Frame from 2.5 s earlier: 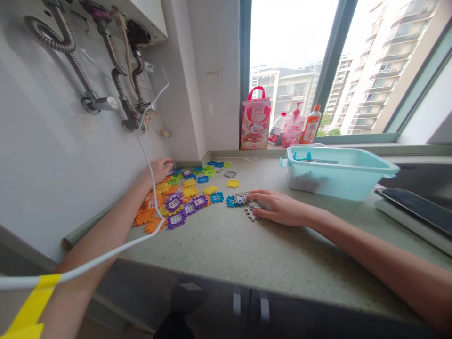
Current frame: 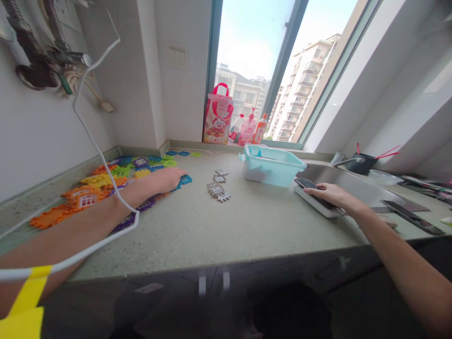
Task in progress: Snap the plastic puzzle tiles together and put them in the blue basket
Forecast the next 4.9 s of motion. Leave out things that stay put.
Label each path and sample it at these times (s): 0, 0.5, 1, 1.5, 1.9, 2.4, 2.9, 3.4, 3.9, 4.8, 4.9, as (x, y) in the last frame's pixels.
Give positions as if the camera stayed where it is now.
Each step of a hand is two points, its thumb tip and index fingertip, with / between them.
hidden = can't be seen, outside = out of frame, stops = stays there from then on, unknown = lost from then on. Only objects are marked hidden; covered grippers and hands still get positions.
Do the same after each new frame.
grey puzzle tile stack: (219, 192) (219, 192) (219, 192) (219, 192) (219, 192) (226, 193) (222, 188) (224, 189) (229, 184) (231, 188) (231, 188)
left hand: (179, 178)/(188, 177) (179, 178)/(188, 177) (195, 176)/(200, 171) (223, 191)/(214, 171) (219, 196)/(219, 173) (216, 196)/(222, 181) (215, 191)/(217, 182) (207, 187)/(215, 184) (213, 188)/(215, 187) (215, 201)/(218, 195) (215, 200)/(219, 195)
right hand: (304, 187)/(312, 194) (305, 188)/(316, 193) (300, 190)/(303, 176) (224, 189)/(221, 171) (223, 193)/(217, 186) (224, 193)/(220, 191) (227, 191)/(219, 189) (230, 194)/(223, 191) (230, 190)/(225, 184) (228, 195)/(224, 191) (227, 195)/(223, 190)

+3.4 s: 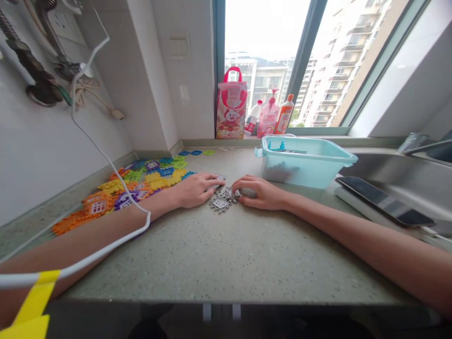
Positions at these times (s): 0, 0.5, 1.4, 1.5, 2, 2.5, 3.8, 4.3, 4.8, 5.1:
grey puzzle tile stack: (230, 195) (235, 189) (239, 193) (240, 193) (240, 192) (238, 192) (241, 192) (243, 190) (245, 193) (245, 194)
grey puzzle tile stack: hidden hidden (223, 198) (223, 199) (222, 206) (214, 183) (224, 207) (218, 192) (219, 194) (215, 194)
left hand: (216, 190)/(225, 185) (221, 191)/(225, 189) (223, 207)/(228, 200) (222, 207)/(228, 200) (221, 213)/(228, 199) (219, 187)/(221, 179) (226, 216)/(237, 210) (224, 200)/(226, 192) (223, 201)/(231, 188) (220, 201)/(227, 191)
right hand: (241, 199)/(233, 195) (241, 194)/(235, 186) (239, 200)/(234, 195) (238, 200)/(234, 194) (238, 198)/(235, 191) (238, 199)/(235, 193) (237, 198)/(232, 192) (236, 196)/(229, 189) (237, 201)/(232, 194) (237, 201)/(232, 194)

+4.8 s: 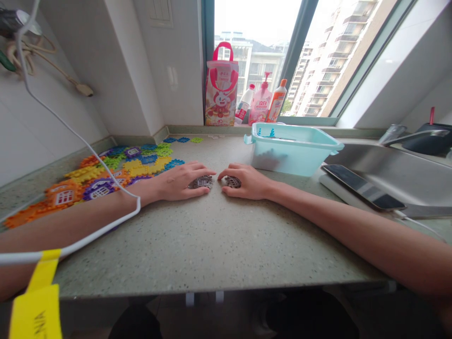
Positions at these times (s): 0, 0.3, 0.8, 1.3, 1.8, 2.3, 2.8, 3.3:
grey puzzle tile stack: (231, 182) (231, 183) (234, 180) (297, 123) hidden hidden hidden hidden
left hand: (208, 190)/(217, 177) (205, 190)/(213, 180) (207, 191)/(217, 178) (207, 191)/(215, 184) (207, 191)/(214, 185) (207, 191)/(214, 185) (209, 190)/(216, 168) (210, 195)/(222, 175)
right hand: (223, 190)/(218, 182) (223, 190)/(218, 183) (224, 180)/(230, 174) (282, 118)/(294, 110) (274, 133)/(277, 136) (280, 124)/(278, 129) (214, 191)/(205, 170) (219, 188)/(210, 185)

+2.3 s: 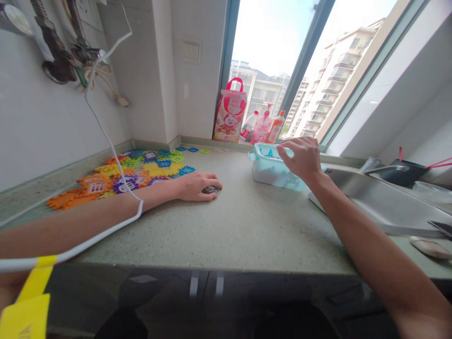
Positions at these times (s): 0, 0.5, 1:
left hand: (215, 195)/(221, 191) (217, 195)/(225, 176) (218, 199)/(230, 182)
right hand: (279, 147)/(277, 151) (221, 196)/(215, 177) (226, 193)/(218, 191)

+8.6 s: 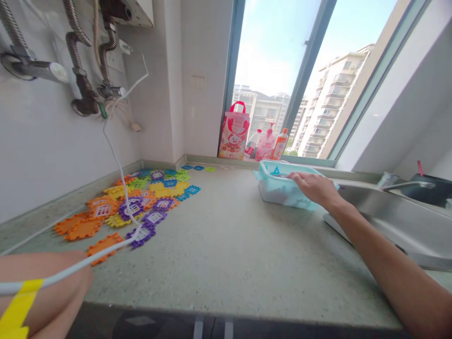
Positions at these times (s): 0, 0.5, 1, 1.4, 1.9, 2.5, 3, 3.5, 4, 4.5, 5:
purple puzzle tile: (142, 235) (142, 235) (142, 235) (142, 235) (142, 235) (142, 235) (157, 244) (159, 245) (234, 248) (244, 234) (244, 234)
purple puzzle tile: (131, 209) (131, 209) (131, 209) (131, 209) (131, 209) (144, 209) (143, 224) (147, 225) (214, 229) (219, 220) (219, 220)
purple puzzle tile bunch: (159, 211) (159, 211) (159, 211) (159, 211) (159, 211) (169, 206) (188, 208) (209, 211) (234, 213) stops
purple puzzle tile: (157, 175) (157, 175) (157, 175) (157, 175) (157, 175) (157, 175) (157, 175) (157, 175) (151, 175) (145, 175) (142, 176)
right hand: (292, 176)/(288, 181) (275, 183)/(269, 173) (244, 212)/(232, 199) (239, 221)/(227, 205) (190, 215)/(181, 200) (174, 209)/(171, 203) (151, 248)/(140, 228) (155, 246)/(141, 234) (225, 246)/(212, 232) (239, 226)/(228, 219) (251, 208)/(243, 205)

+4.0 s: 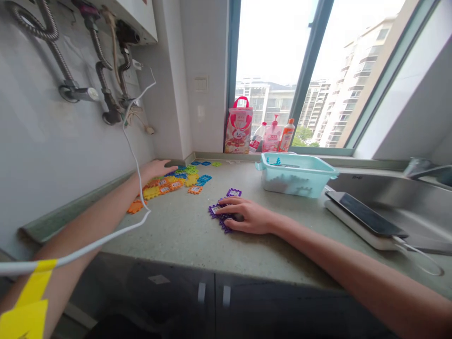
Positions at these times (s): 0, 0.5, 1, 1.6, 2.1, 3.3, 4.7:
purple puzzle tile: (229, 224) (238, 213) stops
purple puzzle tile: (215, 211) (220, 205) (220, 205) (220, 205) (220, 205) (220, 205) (222, 198)
purple puzzle tile: (165, 171) (160, 170) (158, 171) (188, 180) (220, 190) (221, 190) hidden
left hand: (177, 169)/(169, 164) (164, 171)/(161, 172) (159, 168)/(156, 169) unknown
right hand: (223, 224)/(213, 214) (238, 209)/(228, 203) (249, 194)/(242, 192) (247, 195)/(240, 192) (245, 195)/(238, 192) (235, 194)/(235, 193) (240, 200)/(239, 193)

